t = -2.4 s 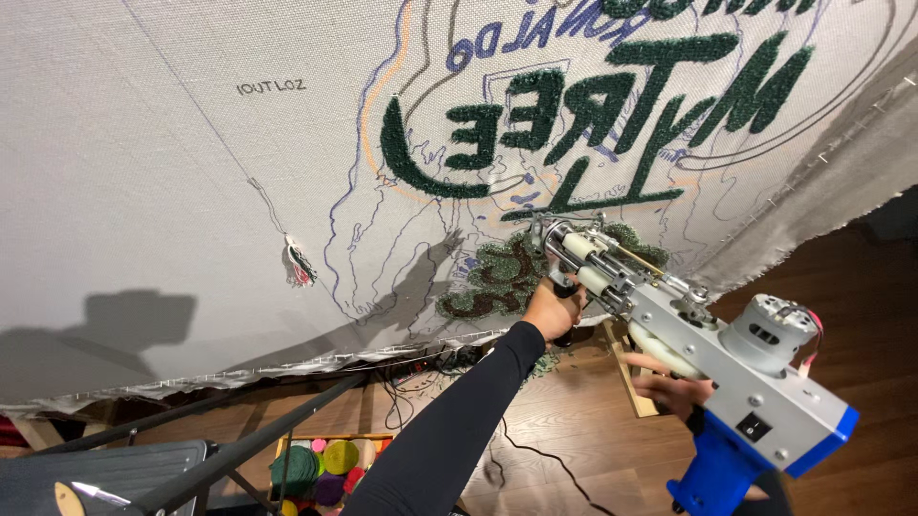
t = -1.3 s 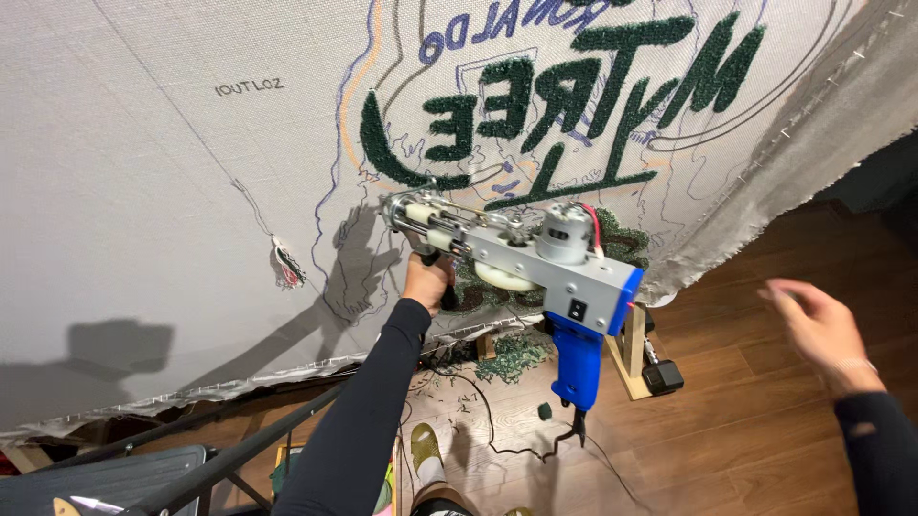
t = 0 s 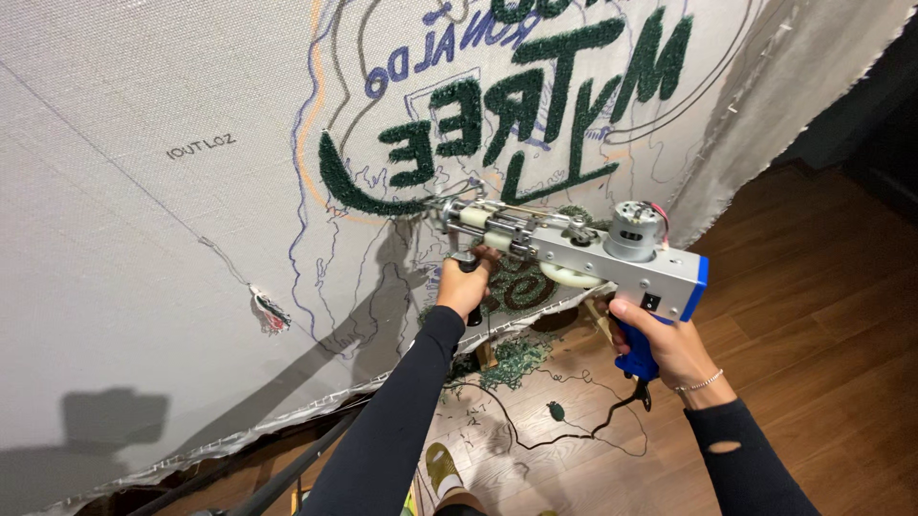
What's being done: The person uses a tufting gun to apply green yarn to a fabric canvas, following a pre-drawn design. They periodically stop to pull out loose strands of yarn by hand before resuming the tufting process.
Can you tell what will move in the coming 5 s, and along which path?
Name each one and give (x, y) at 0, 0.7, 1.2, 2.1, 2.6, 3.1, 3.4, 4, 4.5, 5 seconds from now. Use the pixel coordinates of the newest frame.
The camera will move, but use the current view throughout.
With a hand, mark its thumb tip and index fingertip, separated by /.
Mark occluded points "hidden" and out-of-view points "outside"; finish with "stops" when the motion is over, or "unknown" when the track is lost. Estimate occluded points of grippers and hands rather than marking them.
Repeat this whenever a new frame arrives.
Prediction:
silver and blue tufting gun: (595, 261) (578, 262) (573, 257) (574, 255) (574, 254) (572, 251) (560, 246) (532, 246) (532, 239) (547, 244)
left hand: (494, 253)/(491, 259) (490, 263)/(495, 264) (485, 262)/(488, 264) (488, 265)/(480, 273) (488, 263)/(486, 266) (486, 261)/(486, 263) (477, 254)/(475, 259) (445, 235)/(433, 244) (443, 226)/(432, 236) (470, 232)/(462, 231)
right hand: (616, 305)/(615, 313) (589, 299)/(583, 302) (581, 293)/(577, 296) (583, 290)/(575, 293) (583, 289)/(576, 292) (580, 286)/(573, 289) (566, 281)/(565, 283) (530, 280)/(538, 283) (529, 272)/(534, 278) (552, 279)/(551, 279)

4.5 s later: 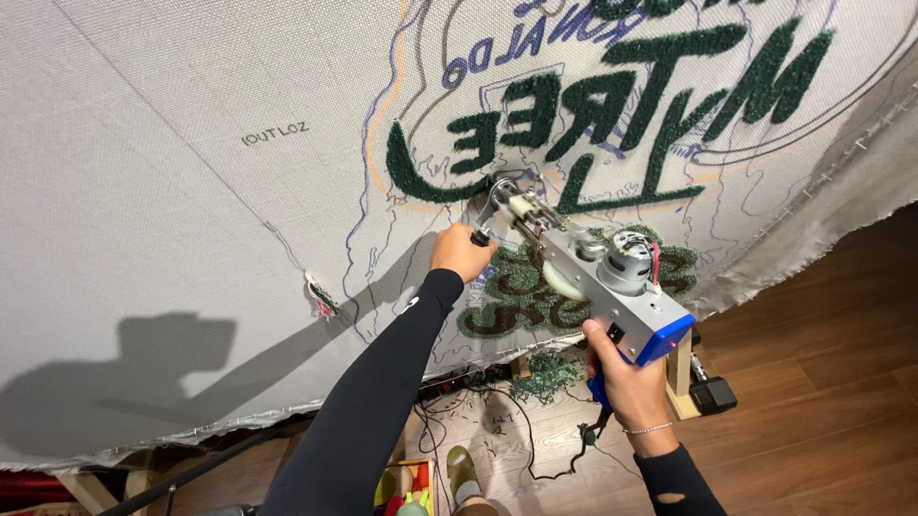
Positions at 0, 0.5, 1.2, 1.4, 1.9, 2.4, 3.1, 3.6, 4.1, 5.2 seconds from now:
silver and blue tufting gun: (594, 281) (609, 287) (670, 312) (658, 317) (642, 311) (638, 307) (617, 294) (595, 284) (596, 279) (672, 318)
left hand: (494, 245)/(480, 253) (522, 254)/(513, 250) (568, 275)/(567, 275) (568, 280)/(569, 281) (556, 289)/(551, 290) (553, 287)/(547, 289) (541, 265)/(541, 271) (519, 250)/(512, 265) (516, 239)/(496, 260) (571, 274)/(573, 278)
right hand: (588, 325)/(592, 331) (614, 338)/(612, 335) (684, 370)/(660, 362) (674, 373)/(657, 368) (657, 364)/(636, 362) (652, 358)/(632, 357) (622, 344)/(621, 339) (590, 332)/(597, 336) (591, 326)/(597, 330) (688, 377)/(662, 366)

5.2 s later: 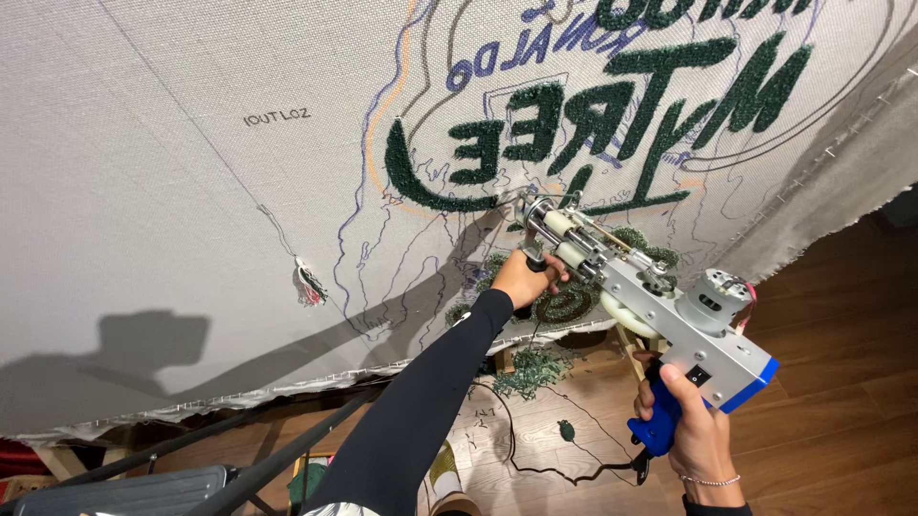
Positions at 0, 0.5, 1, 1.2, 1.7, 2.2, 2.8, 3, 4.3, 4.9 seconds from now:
silver and blue tufting gun: (654, 314) (630, 309) (623, 303) (624, 303) (630, 310) (628, 308) (616, 298) (600, 289) (591, 276) (652, 312)
left hand: (557, 270)/(560, 273) (546, 278)/(544, 282) (542, 276)/(542, 279) (541, 277)/(539, 281) (545, 284)/(546, 286) (546, 282)/(543, 286) (540, 273)/(533, 277) (528, 260)/(515, 265) (505, 240)/(487, 248) (557, 268)/(559, 267)
right hand: (668, 370)/(643, 360) (640, 361)/(621, 354) (634, 353)/(613, 349) (635, 354)/(614, 350) (643, 361)/(622, 356) (641, 357)/(619, 354) (622, 343)/(609, 341) (600, 333)/(602, 335) (584, 323)/(581, 328) (670, 368)/(649, 362)

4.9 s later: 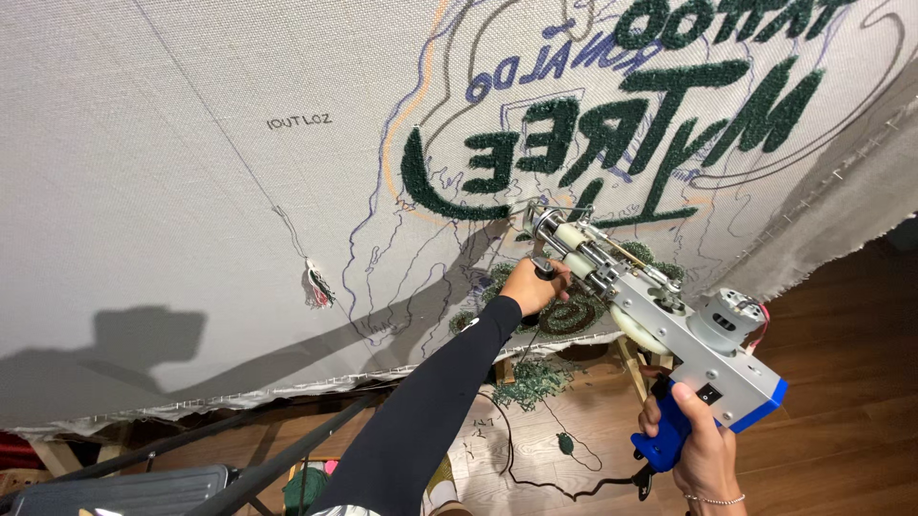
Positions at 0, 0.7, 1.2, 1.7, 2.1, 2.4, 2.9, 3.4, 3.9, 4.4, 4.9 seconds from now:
silver and blue tufting gun: (661, 328) (635, 325) (629, 317) (601, 301) (592, 295) (597, 289) (610, 299) (662, 324) (655, 331) (644, 326) (642, 323)
left hand: (566, 280)/(568, 280) (548, 289)/(547, 292) (548, 285)/(540, 291) (527, 266)/(523, 269) (511, 258)/(513, 258) (510, 254)/(519, 249) (531, 257)/(524, 249) (566, 277)/(568, 274) (561, 289)/(562, 285) (554, 292)/(551, 294) (550, 296)/(548, 298)
right hand: (680, 386)/(658, 379) (650, 377)/(626, 370) (643, 365)/(622, 360) (604, 347)/(604, 346) (586, 338)/(585, 343) (591, 334)/(589, 339) (613, 348)/(601, 346) (680, 383)/(644, 375) (675, 387)/(639, 381) (665, 380)/(631, 377) (661, 373)/(629, 373)

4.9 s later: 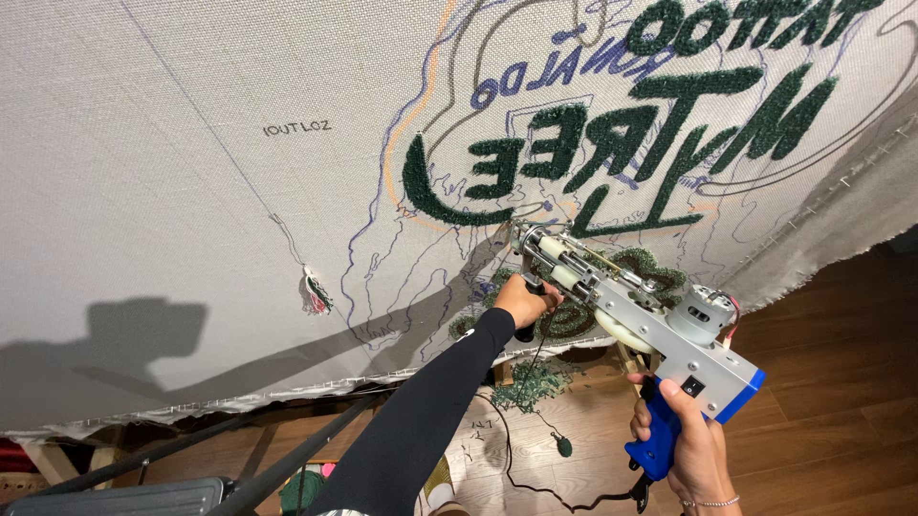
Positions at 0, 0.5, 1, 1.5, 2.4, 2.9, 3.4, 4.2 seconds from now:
silver and blue tufting gun: (647, 328) (622, 317) (594, 303) (602, 297) (667, 331) (663, 341) (648, 334) (643, 326)
left hand: (552, 299)/(551, 301) (544, 278)/(534, 283) (498, 256)/(484, 263) (502, 247)/(490, 255) (570, 281)/(569, 277) (568, 293)/(568, 297) (556, 299)/(548, 303) (551, 298)/(542, 302)
right hand: (667, 381)/(634, 380) (628, 366)/(621, 365) (583, 353)/(590, 357) (590, 346)/(596, 350) (688, 394)/(652, 382) (685, 402)/(651, 390) (670, 390)/(640, 383) (666, 383)/(639, 373)

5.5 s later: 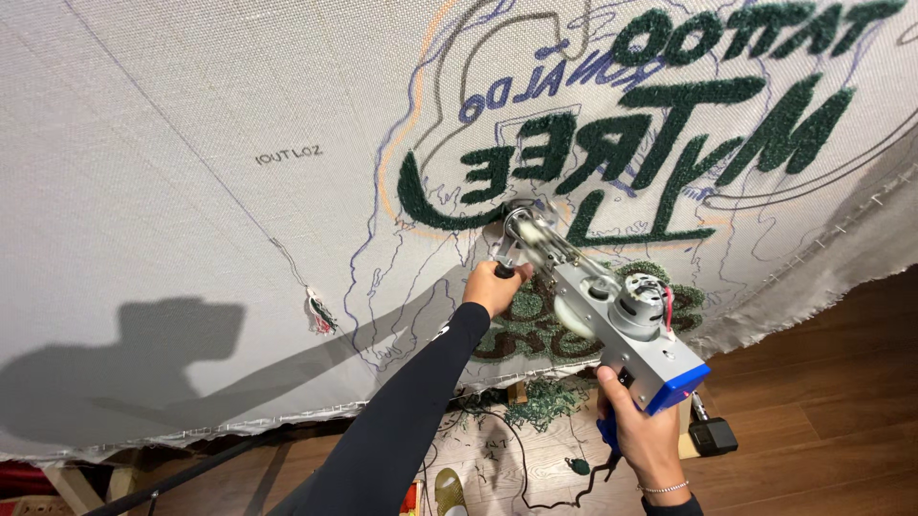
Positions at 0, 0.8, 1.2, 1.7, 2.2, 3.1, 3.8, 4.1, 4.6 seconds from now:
silver and blue tufting gun: (607, 321) (662, 341) (688, 355) (660, 349) (649, 337) (609, 319) (612, 310) (620, 317) (681, 351)
left hand: (533, 268)/(510, 293) (566, 295)/(568, 284) (583, 306)/(584, 301) (572, 316)/(564, 318) (566, 307)/(561, 309) (530, 281)/(531, 280) (523, 267)/(528, 268) (529, 276)/(534, 267) (580, 300)/(583, 294)
right hand: (601, 371)/(609, 375) (688, 406)/(651, 391) (716, 422)/(671, 407) (684, 411)/(649, 403) (671, 396)/(637, 390) (603, 372)/(600, 373) (607, 360)/(604, 366) (618, 370)/(613, 368) (705, 423)/(669, 402)

